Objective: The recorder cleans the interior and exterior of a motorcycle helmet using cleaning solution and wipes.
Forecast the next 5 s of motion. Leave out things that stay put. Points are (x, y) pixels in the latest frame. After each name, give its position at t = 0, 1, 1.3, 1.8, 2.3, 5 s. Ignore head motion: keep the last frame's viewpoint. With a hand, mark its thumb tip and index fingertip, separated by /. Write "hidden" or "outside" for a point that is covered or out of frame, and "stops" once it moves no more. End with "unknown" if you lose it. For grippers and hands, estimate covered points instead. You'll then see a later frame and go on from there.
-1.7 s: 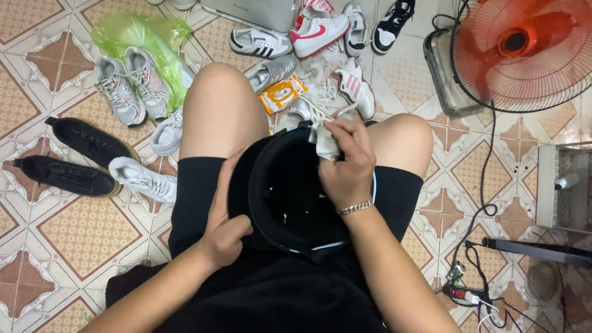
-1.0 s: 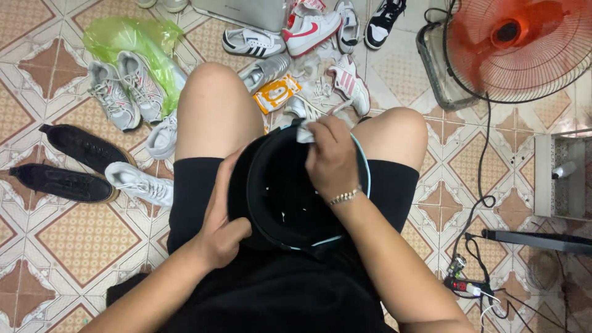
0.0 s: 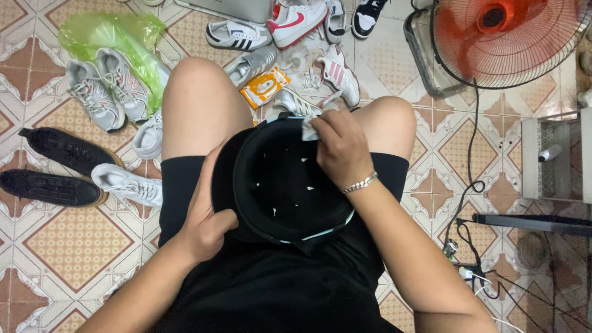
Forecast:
crumpled white wipe: (311, 129) (353, 163) (356, 205) (379, 209) (365, 192) hidden
left hand: (232, 216)/(234, 141) (229, 213)/(235, 142) (236, 211)/(240, 139) (232, 211)/(240, 139) (223, 200)/(232, 135) unknown
right hand: (323, 137)/(312, 123) (363, 169)/(355, 155) (365, 211)/(357, 198) (372, 213)/(365, 213) (367, 200)/(371, 181) (388, 174)/(389, 175)

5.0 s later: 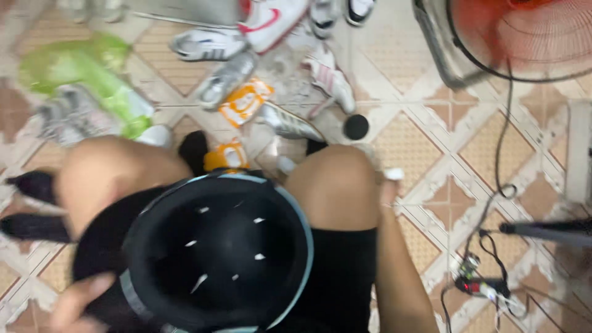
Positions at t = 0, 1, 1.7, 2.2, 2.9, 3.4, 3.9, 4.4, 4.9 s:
black helmet with light blue trim: hidden (186, 265) (185, 284) (192, 283) (196, 281) (163, 326) (182, 270) (179, 266) (175, 273)
white cleaner bottle with brush tip: (393, 175) (219, 184) (206, 192) (221, 195) (212, 197) (328, 215) (330, 232) (275, 221) (251, 209)
right hand: (383, 176)/(385, 176) (179, 180)/(200, 160) (163, 194)/(184, 184) (180, 188)/(201, 182) (179, 189)/(197, 183) (334, 207)/(344, 187) (350, 234)/(348, 207) (281, 231)/(295, 209) (233, 217)/(266, 194)

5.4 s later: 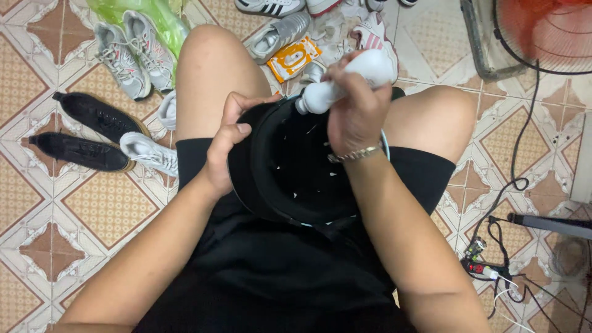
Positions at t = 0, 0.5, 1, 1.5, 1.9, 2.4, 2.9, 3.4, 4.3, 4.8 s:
black helmet with light blue trim: (303, 161) (306, 166) (305, 169) (304, 165) (301, 165) (303, 169) (300, 174) (300, 175) (310, 165) (294, 175)
white cleaner bottle with brush tip: (344, 81) (332, 87) (320, 86) (315, 77) (315, 76) (331, 75) (304, 101) (302, 101) (273, 162) (283, 117)
left hand: (244, 128)/(263, 110) (246, 127)/(261, 111) (247, 138)/(263, 114) (244, 141)/(260, 113) (242, 139)/(258, 111) (241, 141)/(259, 113) (239, 135)/(255, 116) (236, 131)/(252, 117) (232, 127)/(250, 113) (231, 129)/(247, 119)
right hand: (333, 67)/(348, 58) (328, 50)/(338, 67) (299, 68)/(313, 75) (301, 59)/(314, 65) (298, 63)/(312, 67) (305, 69)/(318, 69) (300, 78)/(303, 87) (268, 109)/(286, 109) (251, 144)/(274, 137) (249, 139)/(271, 135)

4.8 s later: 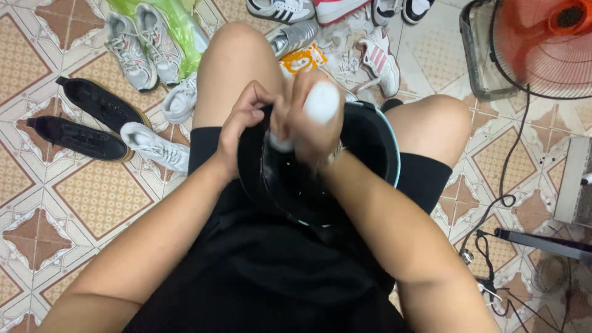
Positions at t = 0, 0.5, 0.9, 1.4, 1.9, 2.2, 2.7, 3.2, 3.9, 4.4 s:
black helmet with light blue trim: (311, 170) (322, 166) (317, 166) (315, 157) (318, 164) (323, 162) (332, 164) (330, 164) (332, 154) (327, 150)
white cleaner bottle with brush tip: (311, 111) (307, 161) (311, 168) (323, 188) (333, 181) (333, 174) (335, 150) (332, 148) (366, 183) (352, 196)
left hand: (254, 119)/(270, 111) (257, 111)/(272, 106) (257, 112)/(272, 106) (255, 116)/(268, 107) (257, 122)/(271, 111) (262, 130)/(273, 116) (267, 141)/(275, 121) (265, 140)/(272, 121) (269, 111)/(288, 93) (265, 104)/(294, 101)
right hand: (275, 129)/(296, 128) (276, 161)/(300, 150) (283, 174)/(304, 166) (300, 184)/(316, 180) (331, 156)/(339, 167) (330, 151)/(338, 161) (320, 139)/(327, 148) (321, 137)/(324, 142) (341, 183)/(356, 183) (334, 197)/(352, 195)

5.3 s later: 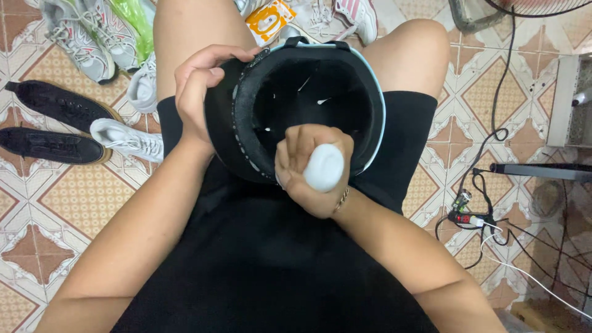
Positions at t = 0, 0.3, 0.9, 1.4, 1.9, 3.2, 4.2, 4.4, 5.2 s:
black helmet with light blue trim: (293, 115) (294, 115) (295, 118) (292, 113) (292, 112) (296, 111) (284, 112) (276, 117) (266, 117)
white cleaner bottle with brush tip: (318, 169) (353, 166) (330, 182) (435, 162) (400, 152) (417, 138) (406, 129) (413, 114) (397, 147)
left hand: (211, 73)/(250, 61) (211, 74)/(247, 60) (213, 77)/(246, 64) (206, 77)/(237, 87) (214, 81)/(221, 102) (225, 107)/(222, 105) (216, 90)/(235, 69) (211, 85)/(227, 75) (206, 61)/(215, 63)
right hand: (294, 172)/(317, 170) (322, 167)/(342, 166) (302, 187)/(324, 186) (455, 149)/(447, 157) (364, 145)/(382, 153) (405, 147)/(394, 148) (389, 114)/(406, 118) (395, 117)/(405, 116) (406, 117)/(396, 125)

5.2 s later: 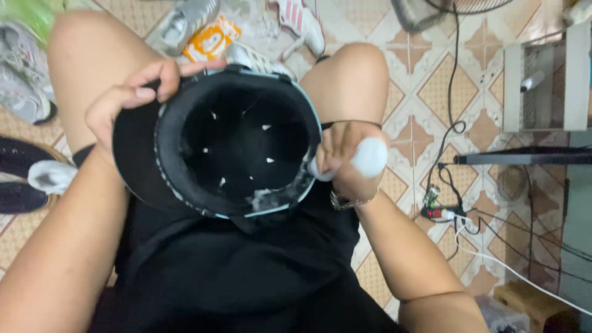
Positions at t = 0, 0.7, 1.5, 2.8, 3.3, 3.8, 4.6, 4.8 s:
black helmet with light blue trim: (218, 144) (225, 142) (231, 140) (238, 157) (233, 158) (244, 158) (238, 153) (240, 152)
white cleaner bottle with brush tip: (355, 160) (355, 114) (342, 85) (275, 65) (265, 53) (260, 54) (262, 51) (310, 46)
left hand: (145, 97)/(157, 97) (149, 103)/(167, 104) (147, 106)/(165, 105) (185, 100)/(242, 85) (175, 102)/(235, 83) (190, 99)/(235, 82) (184, 100)/(240, 81) (181, 104)/(237, 81)
right hand: (359, 131)/(352, 138) (321, 108)/(349, 96) (304, 88)/(325, 86) (249, 61)/(268, 53) (236, 51)/(255, 43) (226, 51)/(244, 43) (245, 51)/(261, 35) (270, 45)/(285, 31)

